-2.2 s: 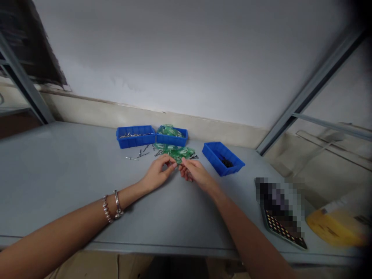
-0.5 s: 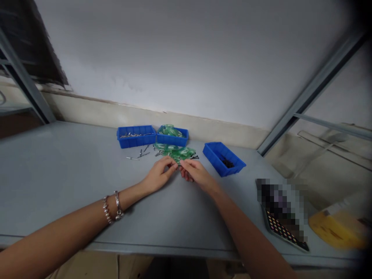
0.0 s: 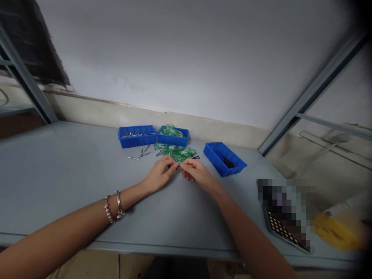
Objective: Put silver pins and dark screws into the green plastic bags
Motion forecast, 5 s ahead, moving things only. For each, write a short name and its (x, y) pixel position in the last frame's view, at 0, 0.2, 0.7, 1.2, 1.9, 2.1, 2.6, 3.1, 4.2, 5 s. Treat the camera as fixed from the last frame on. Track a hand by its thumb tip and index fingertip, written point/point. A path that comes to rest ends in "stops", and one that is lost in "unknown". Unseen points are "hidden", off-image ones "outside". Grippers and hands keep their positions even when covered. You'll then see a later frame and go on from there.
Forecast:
left hand: (178, 164)/(177, 172) (178, 165)/(178, 171) (174, 165)/(176, 164) (152, 152)/(154, 149) (146, 151)/(146, 151) (151, 149)/(151, 150) (182, 173)/(182, 175) (181, 172)/(181, 171) (179, 164)/(175, 173) (181, 167)/(175, 178)
right hand: (179, 163)/(183, 171) (179, 160)/(182, 171) (223, 144)/(223, 148) (232, 147)/(233, 144) (285, 219)/(274, 208) (285, 219)/(274, 208) (197, 169)/(192, 172) (184, 167)/(186, 178) (185, 166)/(184, 175) (187, 165)/(186, 174)

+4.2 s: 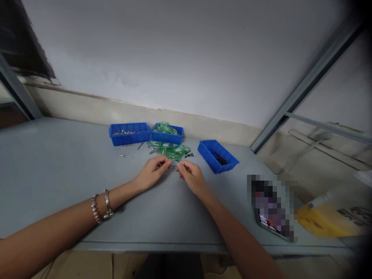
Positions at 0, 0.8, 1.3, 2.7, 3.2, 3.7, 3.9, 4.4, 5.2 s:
right hand: (178, 163)/(178, 172) (181, 162)/(180, 171) (179, 166)/(179, 174) (184, 159)/(185, 168) (181, 163)/(182, 170) (179, 166)/(181, 171) (182, 162)/(183, 168) (182, 164)/(181, 168) (180, 164)/(181, 172)

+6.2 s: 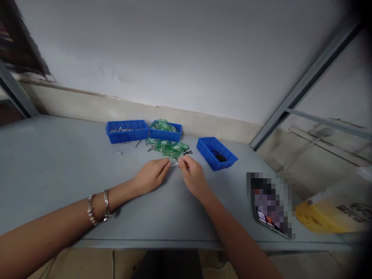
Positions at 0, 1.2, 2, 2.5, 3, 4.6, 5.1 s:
left hand: (171, 164)/(165, 173) (169, 158)/(163, 168) (170, 159)/(168, 165) (169, 159)/(167, 166) (169, 160)/(169, 163) (171, 165)/(172, 164) (171, 166)/(173, 164)
right hand: (180, 160)/(183, 169) (179, 163)/(180, 165) (181, 160)/(180, 163) (180, 158)/(180, 166) (180, 159)/(180, 164) (284, 206)/(284, 201) (292, 228)/(291, 215)

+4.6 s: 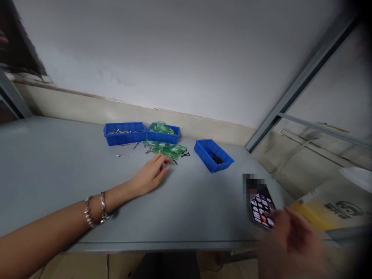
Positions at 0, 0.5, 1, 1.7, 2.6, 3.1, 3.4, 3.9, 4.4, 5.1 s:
left hand: (169, 166)/(170, 165) (169, 167)/(171, 166) (152, 154)/(153, 150) (149, 154)/(151, 155) (148, 153)/(148, 155) (148, 152)/(148, 154) (150, 146)/(153, 148) (165, 158)/(163, 161) (166, 159)/(165, 168) (166, 159)/(165, 165)
right hand: (277, 206)/(277, 201) (285, 226)/(284, 214) unknown

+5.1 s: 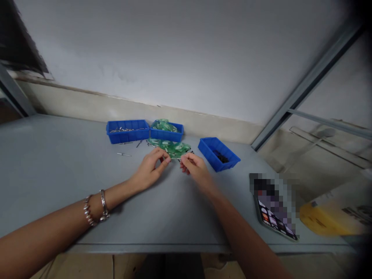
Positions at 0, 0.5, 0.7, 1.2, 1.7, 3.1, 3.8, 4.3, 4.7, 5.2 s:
left hand: (170, 159)/(169, 164) (169, 157)/(168, 163) (170, 158)/(169, 163) (168, 156)/(166, 166) (170, 160)/(169, 165) (171, 159)/(169, 166) (172, 161)/(172, 162) (172, 163)/(173, 162) (170, 166)/(172, 164) (165, 164)/(169, 160)
right hand: (181, 157)/(182, 164) (180, 155)/(180, 164) (180, 156)/(181, 165) (178, 159)/(180, 167) (182, 154)/(182, 169) (180, 158)/(183, 167) (189, 154)/(191, 163) (231, 148)/(229, 150) (271, 168)/(273, 162) (287, 208)/(283, 199)

